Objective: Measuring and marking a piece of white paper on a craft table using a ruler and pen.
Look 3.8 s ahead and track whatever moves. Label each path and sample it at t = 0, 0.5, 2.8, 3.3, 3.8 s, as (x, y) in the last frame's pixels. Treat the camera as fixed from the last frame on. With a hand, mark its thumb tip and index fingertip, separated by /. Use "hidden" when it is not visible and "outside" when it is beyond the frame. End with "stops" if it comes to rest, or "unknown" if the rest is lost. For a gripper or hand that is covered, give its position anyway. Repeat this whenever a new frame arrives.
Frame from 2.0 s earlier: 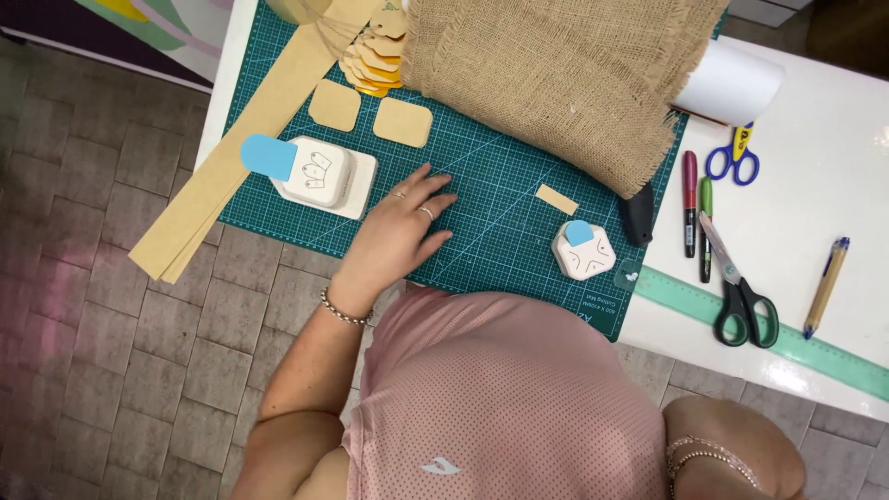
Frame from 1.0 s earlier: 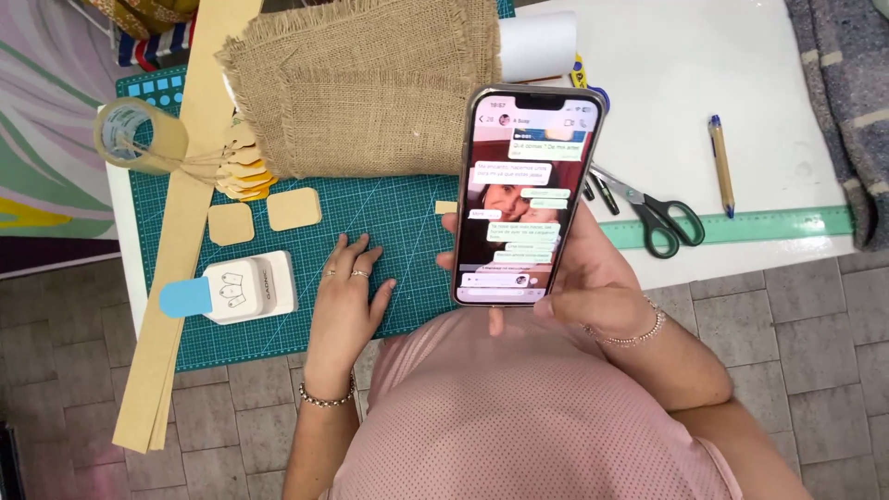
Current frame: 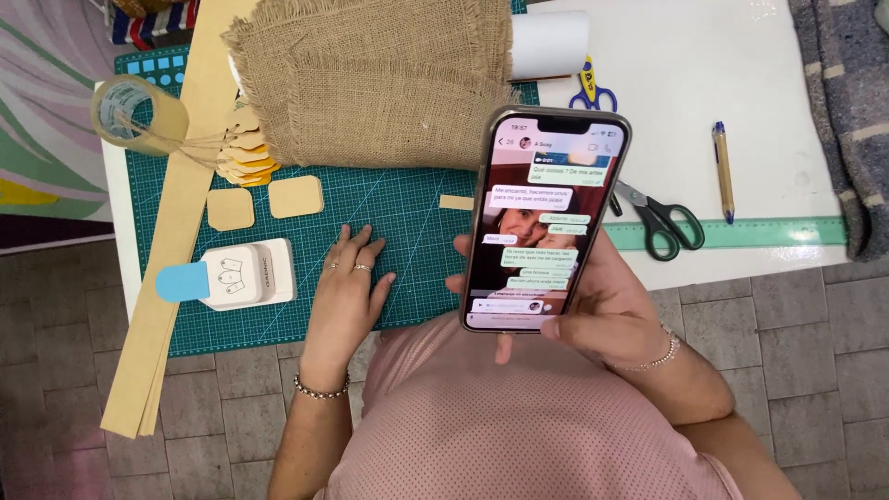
smartphone in floral case: (539, 222) (554, 263) (543, 428) (460, 441) (410, 445)
left hand: (392, 273)/(382, 240) (405, 326)/(370, 256) (432, 299)/(448, 288) (415, 331)/(413, 290) (412, 321)/(416, 279)
right hand: (539, 323)/(534, 200) (530, 373)/(533, 274) outside/(552, 409) outside/(481, 401) outside/(418, 380)

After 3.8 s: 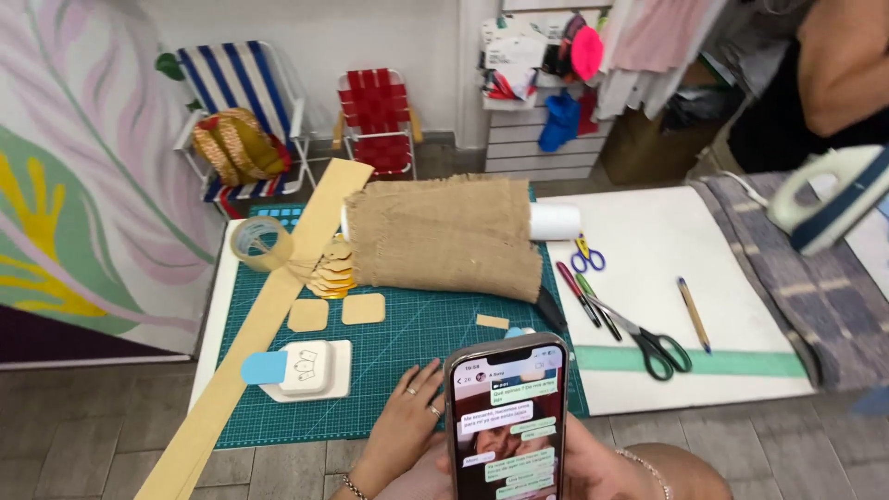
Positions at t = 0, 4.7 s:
smartphone in floral case: (508, 431) (566, 386)
left hand: (450, 425)/(459, 382) (286, 383)/(246, 348)
right hand: outside/(505, 398) (564, 344)/(504, 420)

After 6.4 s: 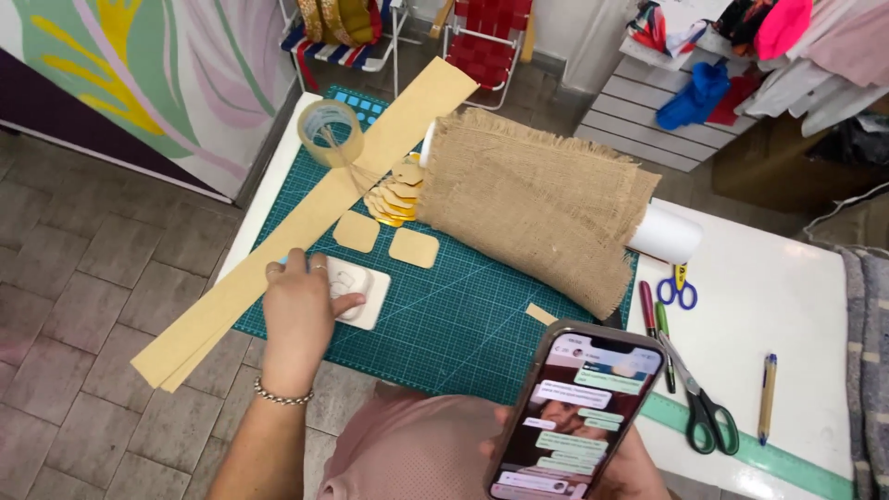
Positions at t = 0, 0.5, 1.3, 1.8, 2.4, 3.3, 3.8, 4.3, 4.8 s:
smartphone in floral case: (574, 419) (537, 431) (486, 406) (502, 422) (528, 413) (504, 333) stops
large white tag punch with blue lever: (343, 287) (340, 289) (333, 293) (336, 292) (310, 299) stops
left hand: (360, 302)/(315, 265) (362, 300)/(313, 272) (356, 300)/(318, 259) (373, 338)/(356, 266) (345, 348)/(330, 274) (466, 409)/(471, 302) (473, 412)/(473, 315) (474, 415)/(477, 367) (457, 402)/(481, 346)
right hand: (579, 384)/(527, 395) (560, 394)/(490, 401) (516, 401)/(469, 373) (520, 463)/(499, 394) (511, 490)/(501, 385) (502, 398)/(504, 324) (529, 383)/(505, 322) (568, 366)/(514, 314) (563, 374)/(514, 319)

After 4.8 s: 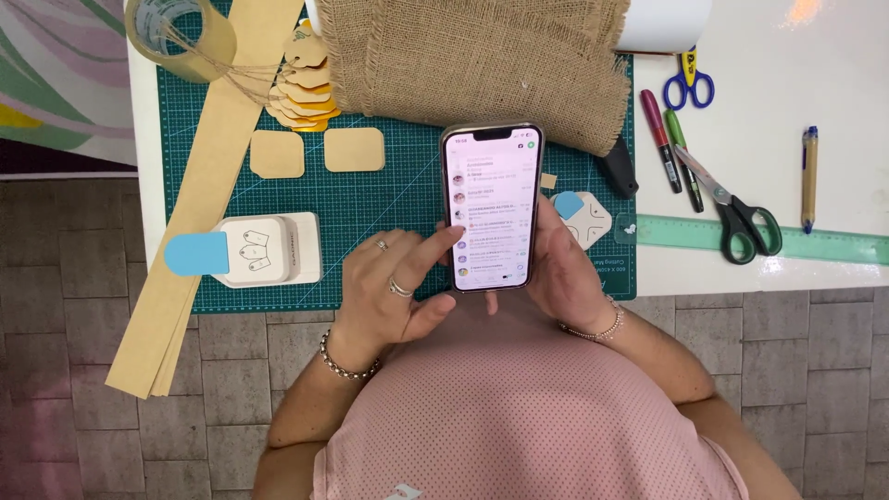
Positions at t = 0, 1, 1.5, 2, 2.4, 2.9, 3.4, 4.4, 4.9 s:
smartphone in floral case: (492, 208) (492, 206) (490, 212) (487, 213) (489, 214) (490, 213) (490, 214) (514, 206) outside
left hand: (452, 307)/(461, 234) (464, 309)/(465, 294) (459, 303)/(462, 285) (470, 299)/(454, 256) (491, 310)/(482, 260) (483, 310)/(467, 250) (485, 310)/(474, 254) (487, 315)/(483, 268) (472, 292)/(465, 268)
right hand: (569, 232)/(493, 187) (566, 229)/(488, 186) (563, 238)/(481, 194) (563, 257)/(487, 202) (561, 252)/(489, 195) (561, 253)/(488, 195) (561, 256)/(500, 194) (583, 248)/(508, 189) (875, 315)/(866, 188)

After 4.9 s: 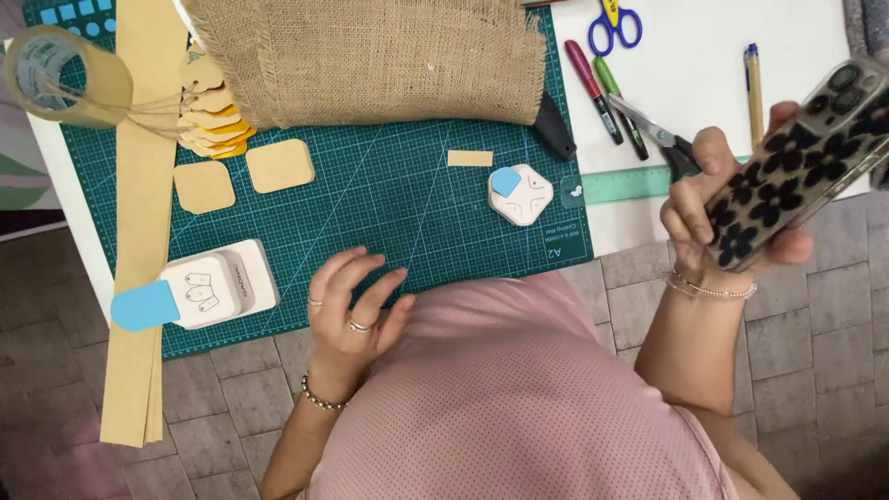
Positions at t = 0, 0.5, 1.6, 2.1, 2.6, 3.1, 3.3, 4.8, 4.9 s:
smartphone in floral case: (799, 167) (758, 30) (680, 11) stops
roll of white paper: outside outside outside outside (467, 88) (384, 248) (423, 262) (436, 316) (447, 325)
left hand: (409, 297)/(398, 274) (428, 292)/(420, 277) (453, 268)/(446, 255) (431, 164)/(405, 94) (420, 144)/(392, 76) (262, 296)/(184, 262) (279, 311)/(199, 290) (359, 350)/(317, 364) (334, 345)/(322, 357)
right hand: (800, 249)/(778, 119) (705, 78)/(793, 4) (627, 29)/outside (555, 10)/outside unknown

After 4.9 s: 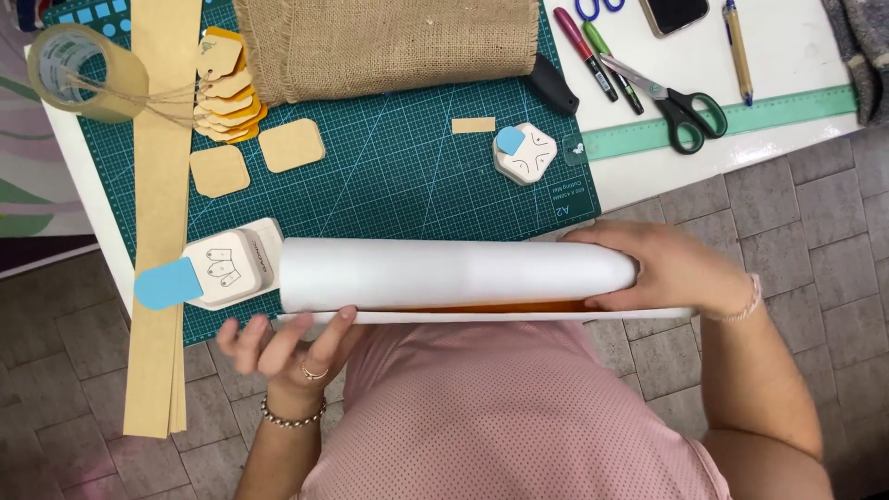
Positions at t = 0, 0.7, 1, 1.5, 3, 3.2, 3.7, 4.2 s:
roll of white paper: (465, 278) (479, 300) (480, 309) (466, 284) (458, 260) (458, 264) (425, 267) (431, 268)
large white tag punch with blue lever: (218, 268) (218, 268) (218, 268) (218, 268) (122, 247) (138, 247) (130, 239) (130, 239)
left hand: (359, 305)/(349, 312) (357, 368)/(345, 351) (347, 367)/(329, 361) (317, 333)/(310, 332) (128, 293)/(89, 219) (137, 291)/(101, 216) (303, 307)/(272, 289) (289, 303)/(271, 294)
right hand: (590, 305)/(559, 247) (640, 282)/(591, 266) (644, 274)/(608, 244) (592, 236)/(601, 224) (576, 195)/(572, 188) (577, 197)/(572, 189) (574, 196)/(567, 192) (572, 199)/(584, 175)

